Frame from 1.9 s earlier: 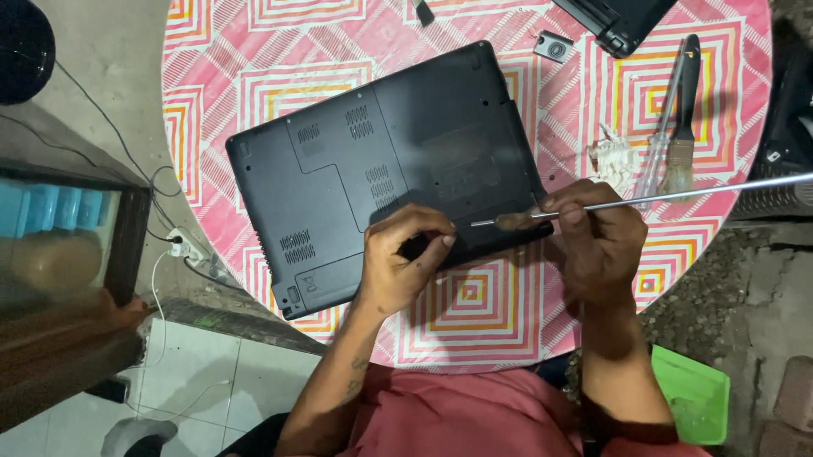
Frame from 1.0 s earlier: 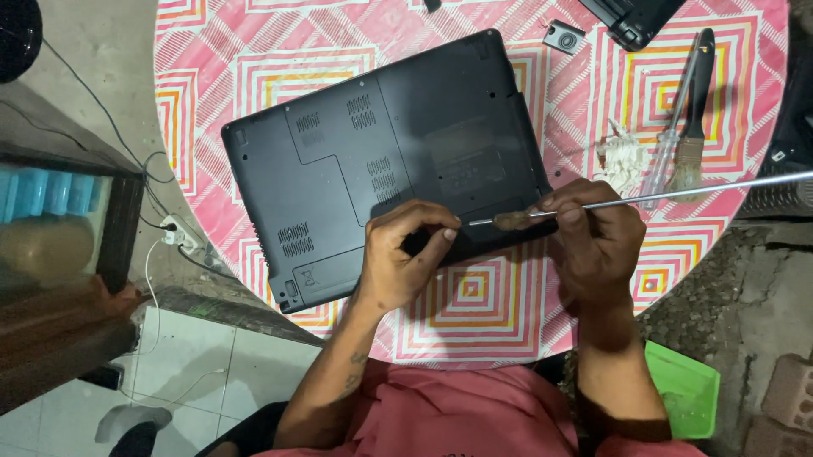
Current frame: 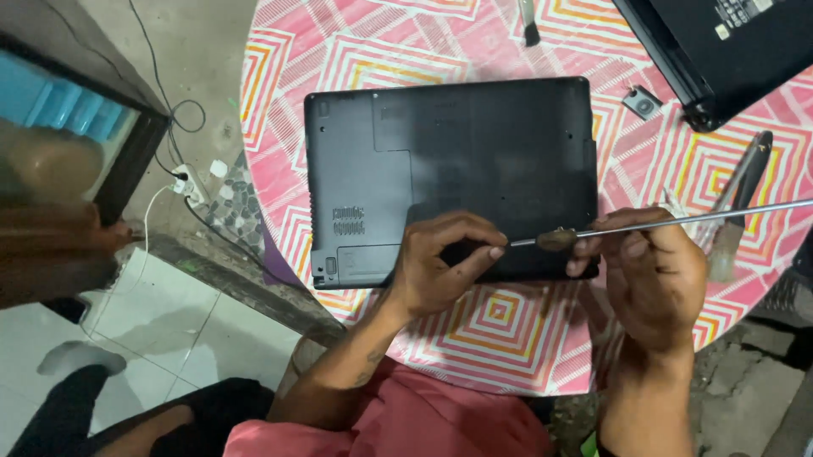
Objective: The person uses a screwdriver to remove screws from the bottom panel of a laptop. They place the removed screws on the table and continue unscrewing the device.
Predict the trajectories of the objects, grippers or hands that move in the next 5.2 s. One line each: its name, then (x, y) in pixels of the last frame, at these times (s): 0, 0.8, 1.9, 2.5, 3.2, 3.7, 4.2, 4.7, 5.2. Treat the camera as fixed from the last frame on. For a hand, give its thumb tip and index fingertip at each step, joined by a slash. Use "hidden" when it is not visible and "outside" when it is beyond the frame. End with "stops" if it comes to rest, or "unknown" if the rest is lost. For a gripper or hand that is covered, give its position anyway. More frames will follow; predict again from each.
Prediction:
long screwdriver with blue and white handle: (711, 217) (463, 27) outside outside outside outside outside outside outside
left hand: (503, 247)/(502, 244) (380, 202)/(387, 199) (391, 201)/(398, 201) (388, 198)/(395, 196) (357, 167)/(357, 157) outside outside outside outside
right hand: (627, 236)/(601, 230) (428, 63)/(435, 70) (314, 42)/(318, 51) (306, 45)/(307, 49) (275, 58)/(286, 57) (309, 62)/(319, 54) (289, 44)/(289, 49) (278, 46)/(283, 48) (273, 42)/(286, 48)

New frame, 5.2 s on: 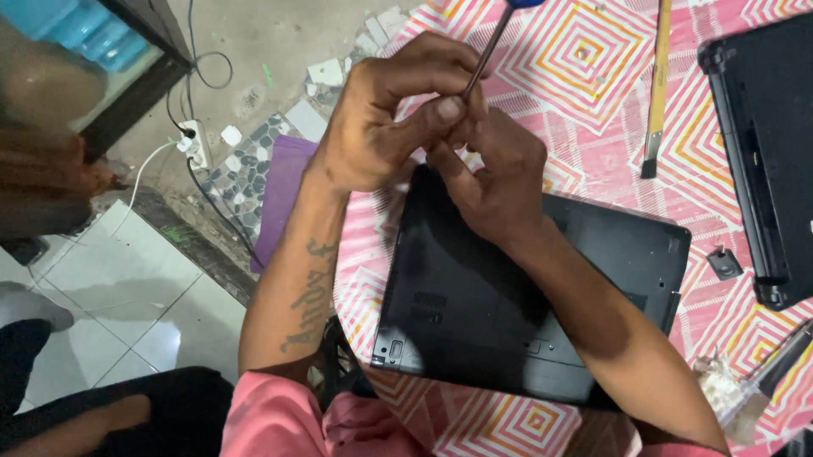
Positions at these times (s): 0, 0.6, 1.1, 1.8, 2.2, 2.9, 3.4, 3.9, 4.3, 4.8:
long screwdriver with blue and white handle: (492, 44) (740, 345) outside outside (799, 438) (580, 174) (559, 166) (595, 162) (598, 189) (583, 163)
left hand: (465, 109)/(481, 119) (486, 320)/(487, 314) (520, 341)/(520, 333) (531, 343)/(534, 335) (473, 330)/(481, 306) (421, 260)/(405, 216) (438, 200)/(428, 160) (469, 202)/(493, 171) (483, 224)/(510, 197) (469, 212)/(474, 196)
right hand: (441, 136)/(450, 145) (607, 318)/(603, 319) (694, 411)/(662, 390) (715, 448)/(674, 416) (678, 396)/(637, 367) (463, 189)/(464, 192) (462, 196)/(471, 198) (483, 203)/(489, 208) (471, 204)/(477, 195) (488, 204)/(522, 232)

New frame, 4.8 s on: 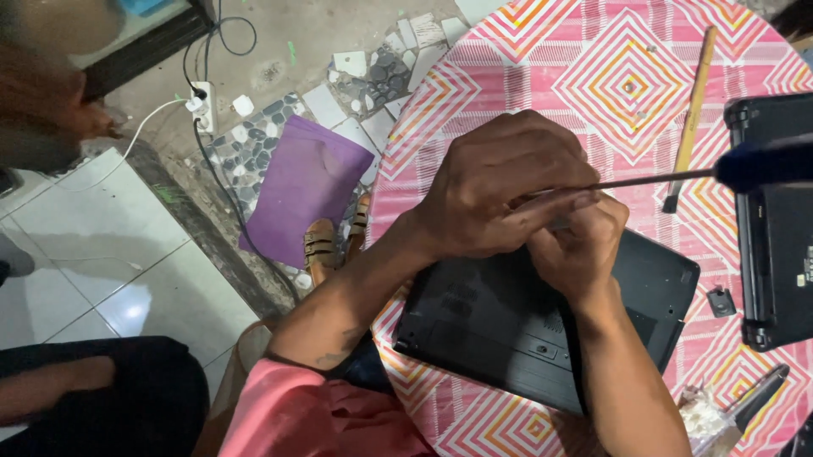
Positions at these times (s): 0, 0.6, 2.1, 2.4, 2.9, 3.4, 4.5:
long screwdriver with blue and white handle: (667, 178) hidden outside outside outside outside outside
left hand: (590, 198)/(590, 185) (807, 231)/outside (552, 328)/(561, 266) (626, 309)/(663, 261) (668, 298)/(673, 249) (675, 296)/(682, 252) (685, 301)/(688, 256)
right hand: (537, 210)/(566, 240) (504, 206)/(505, 196) (711, 371)/(678, 355) outside outside outside (743, 435)/(727, 411)

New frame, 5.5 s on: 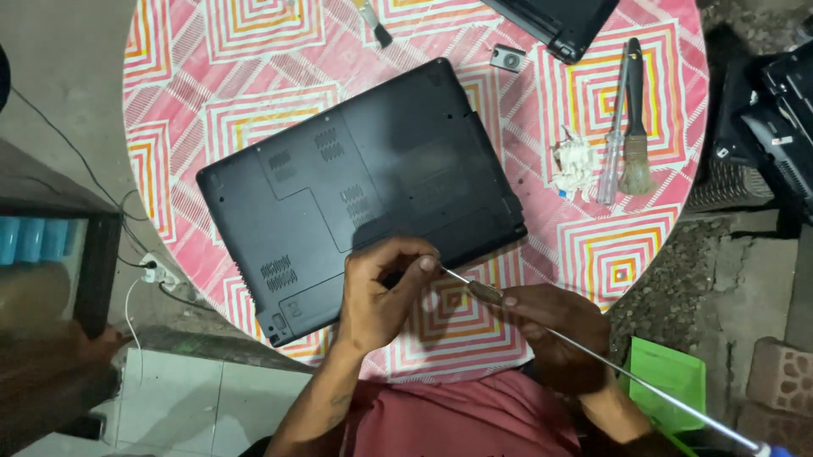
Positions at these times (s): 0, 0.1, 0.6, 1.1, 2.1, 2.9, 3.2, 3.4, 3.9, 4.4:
long screwdriver with blue and white handle: (642, 382) (644, 373) (645, 327) (659, 311) (612, 280) (652, 292) (637, 272) (634, 254) (637, 137) (630, 82)
left hand: (432, 259)/(439, 263) (431, 277)/(438, 280) (434, 309)/(437, 306) (443, 310)/(451, 307) (436, 301)/(440, 290) (432, 304)/(441, 297) (432, 301)/(441, 295) (437, 294)/(443, 289) (391, 232)/(363, 183) (415, 234)/(375, 188)
right hand: (533, 327)/(512, 306) (537, 327)/(519, 305) (551, 319)/(527, 312) (551, 311)/(526, 309) (541, 291)/(530, 293) (541, 301)/(527, 298) (536, 289)/(518, 289) (534, 276)/(522, 281) (568, 168)/(554, 177) (594, 94)/(589, 110)

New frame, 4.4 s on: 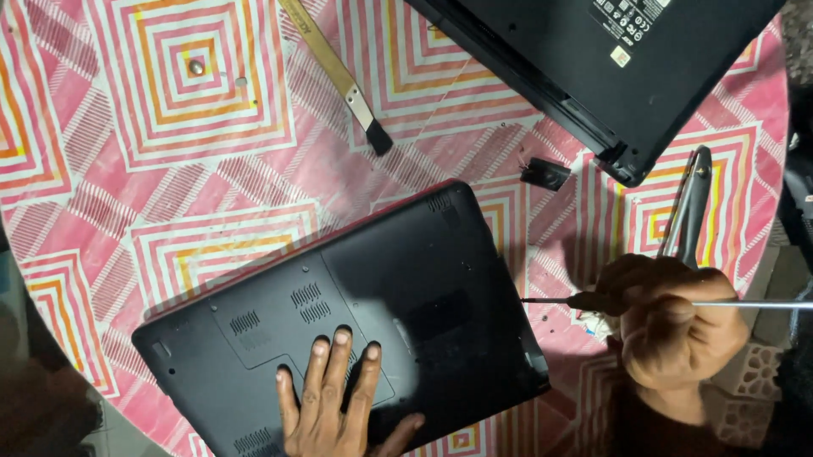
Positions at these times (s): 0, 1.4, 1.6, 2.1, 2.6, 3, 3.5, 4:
long screwdriver with blue and white handle: (730, 305) (697, 227) (684, 217) (660, 210) (701, 148) (643, 77) (653, 161) (520, 140)
left hand: (424, 413)/(372, 351) (420, 411)/(375, 353) (419, 410)/(376, 352) (414, 413)/(377, 354) (371, 435)/(338, 375) (578, 233)/(590, 203) (588, 314)/(571, 262) (545, 256)/(593, 153)
right hand: (677, 309)/(659, 305) (577, 218)/(568, 205) (549, 207)/(544, 203) (520, 199)/(518, 202) (476, 197)/(485, 200) (512, 191)/(528, 195) (499, 214)/(511, 228) (494, 217)/(493, 234)

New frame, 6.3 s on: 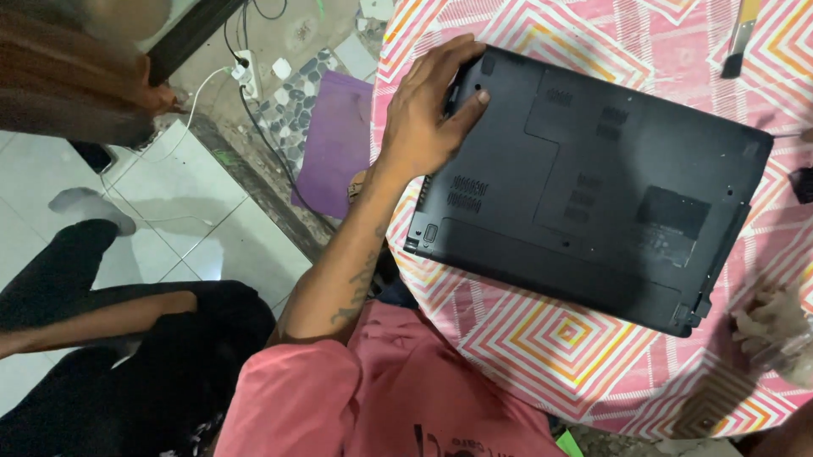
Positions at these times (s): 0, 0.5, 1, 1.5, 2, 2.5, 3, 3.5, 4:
long screwdriver with blue and white handle: hidden hidden outside outside outside outside outside (807, 334) (810, 322)
left hand: (481, 96)/(480, 48) (481, 98)/(479, 50) (484, 99)/(484, 51) (535, 300)/(589, 203) (546, 297)/(592, 204) (576, 244)/(568, 213) (586, 242)/(582, 203) (599, 260)/(599, 189) (736, 356)/(746, 310)

